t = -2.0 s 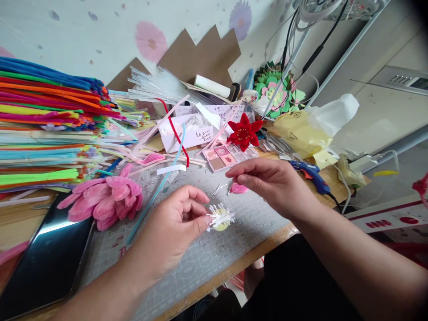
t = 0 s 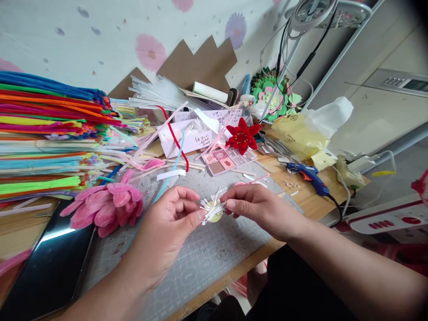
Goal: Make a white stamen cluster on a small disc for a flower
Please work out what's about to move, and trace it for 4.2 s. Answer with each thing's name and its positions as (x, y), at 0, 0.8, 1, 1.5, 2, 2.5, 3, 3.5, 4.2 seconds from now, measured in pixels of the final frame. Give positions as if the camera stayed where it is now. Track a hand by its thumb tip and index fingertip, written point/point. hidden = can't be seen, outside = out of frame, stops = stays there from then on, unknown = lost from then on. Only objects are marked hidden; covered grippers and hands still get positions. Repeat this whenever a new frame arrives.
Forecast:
left hand: (207, 207)/(198, 201) (213, 212)/(203, 204) (213, 213)/(204, 205) (207, 208)/(199, 201) (209, 208)/(199, 202) (210, 209)/(200, 203) (209, 210)/(199, 202) (205, 206)/(195, 198) (204, 205)/(193, 197)
right hand: (223, 204)/(222, 211) (223, 205)/(215, 206) (221, 202)/(208, 198) (237, 209)/(216, 210) (230, 212)/(212, 211) (229, 208)/(210, 205) (232, 207)/(214, 202) (236, 201)/(221, 198) (223, 202)/(225, 191)

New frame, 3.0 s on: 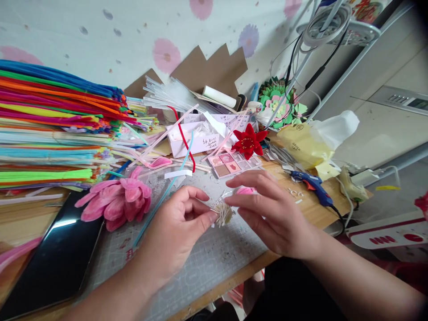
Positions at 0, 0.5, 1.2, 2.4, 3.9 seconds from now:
white stamen cluster on yellow disc: (222, 212) (221, 208) (222, 209) (216, 208) (217, 200)
left hand: (218, 211)/(208, 203) (215, 207)/(204, 198) (214, 206)/(202, 198) (212, 205)/(201, 196) (211, 203)/(200, 195)
right hand: (243, 209)/(226, 203) (247, 204)/(233, 200) (234, 204)/(235, 193) (233, 238)/(217, 211) (221, 203)/(228, 179)

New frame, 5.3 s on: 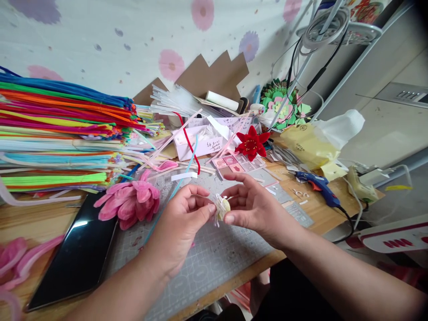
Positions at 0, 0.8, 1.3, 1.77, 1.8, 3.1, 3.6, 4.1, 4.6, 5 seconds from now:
white stamen cluster on yellow disc: (222, 209) (218, 207) (222, 210) (225, 219) (226, 219) (224, 223) (224, 225) (225, 225) (213, 208) (216, 207)
left hand: (216, 203)/(209, 196) (213, 201)/(204, 193) (215, 206)/(206, 196) (221, 213)/(217, 200) (221, 214)/(218, 201) (225, 218)/(218, 200) (224, 219)/(219, 202) (225, 214)/(216, 200) (213, 197)/(206, 193) (219, 206)/(208, 191)
right hand: (223, 220)/(226, 178) (263, 195)/(269, 202) (232, 220)/(232, 213) (237, 206)/(233, 202) (234, 210)/(230, 203) (226, 224)/(221, 210) (230, 209)/(225, 204) (238, 202)/(231, 202) (243, 205)/(251, 213) (247, 215)/(248, 216)

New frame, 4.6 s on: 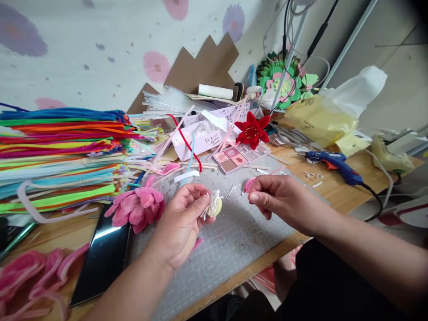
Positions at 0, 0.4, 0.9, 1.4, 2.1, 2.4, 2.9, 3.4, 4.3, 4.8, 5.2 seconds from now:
white stamen cluster on yellow disc: (213, 205) (215, 203) (216, 204) (214, 210) (211, 206) (211, 206) (215, 208) (217, 214) (208, 214) stops
small bunch of loose white stamens: (231, 191) (231, 191) (231, 191) (231, 191) (231, 191) (231, 191) (231, 191) (231, 191) (232, 191) (231, 184) (251, 178)
left hand: (212, 194)/(204, 190) (218, 202)/(207, 188) (217, 198)/(207, 188) (219, 201)/(210, 194) (217, 202)/(209, 193) (218, 205)/(210, 193) (217, 203)/(210, 192) (217, 211)/(215, 198) (212, 210)/(212, 206) (218, 187)/(217, 187) (254, 185)/(250, 184)
right hand: (240, 199)/(252, 205) (249, 208)/(250, 208) (247, 212)/(254, 220) (266, 214)/(267, 223) (290, 205)/(292, 208) (289, 207)/(297, 210) (275, 198)/(276, 207) (251, 189)/(247, 194) (238, 188)/(233, 192) (239, 182)/(242, 185) (254, 179)/(254, 178)

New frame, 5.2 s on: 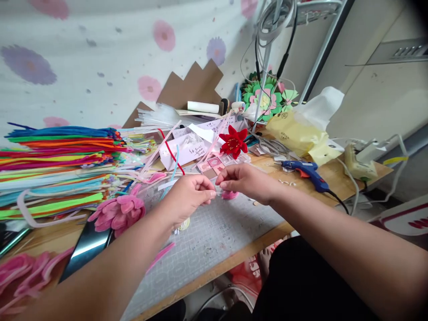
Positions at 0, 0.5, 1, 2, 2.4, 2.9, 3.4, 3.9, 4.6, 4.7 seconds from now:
small bunch of loose white stamens: (216, 187) (228, 190) (228, 190) (220, 185) (221, 177) (221, 190) (215, 190) (221, 196) (219, 192) (217, 192)
left hand: (219, 193)/(215, 193) (226, 188)/(221, 190) (227, 190)/(220, 191) (214, 179)/(211, 179) (213, 185)/(210, 183) (221, 189)/(225, 189) (216, 187)/(210, 190) (220, 191)/(214, 192) (220, 192)/(212, 194) (219, 190)/(210, 192)
right hand: (219, 188)/(219, 187) (238, 185)/(241, 182) (235, 188)/(233, 190) (227, 194)/(235, 194) (227, 181)/(237, 183) (224, 189)/(226, 192) (221, 196)/(221, 199) (229, 193)/(227, 201) (233, 184)/(230, 186) (232, 185)/(228, 184)

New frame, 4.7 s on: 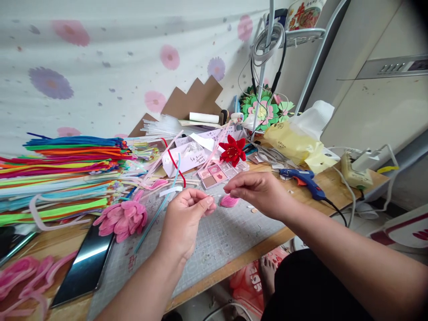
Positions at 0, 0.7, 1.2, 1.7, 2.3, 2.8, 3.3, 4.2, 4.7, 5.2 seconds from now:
small bunch of loose white stamens: (214, 199) (215, 193) (216, 193) (209, 189) (215, 191) (207, 188) (189, 188) (189, 229) (209, 242) (209, 232)
left hand: (216, 196)/(208, 198) (215, 191)/(208, 195) (219, 195)/(210, 197) (210, 189)/(200, 192) (217, 193)/(209, 197) (210, 187)/(198, 190) (189, 182)/(178, 185) (193, 226)/(180, 229) (211, 240)/(199, 243) (215, 228)/(203, 230)
right hand: (228, 192)/(224, 191) (220, 196)/(224, 182) (210, 202)/(219, 186) (216, 202)/(220, 191) (213, 199)/(217, 196) (216, 213)/(207, 193) (249, 179)/(260, 184) (280, 182)/(272, 180) (209, 242)/(210, 238) (208, 231)/(215, 225)

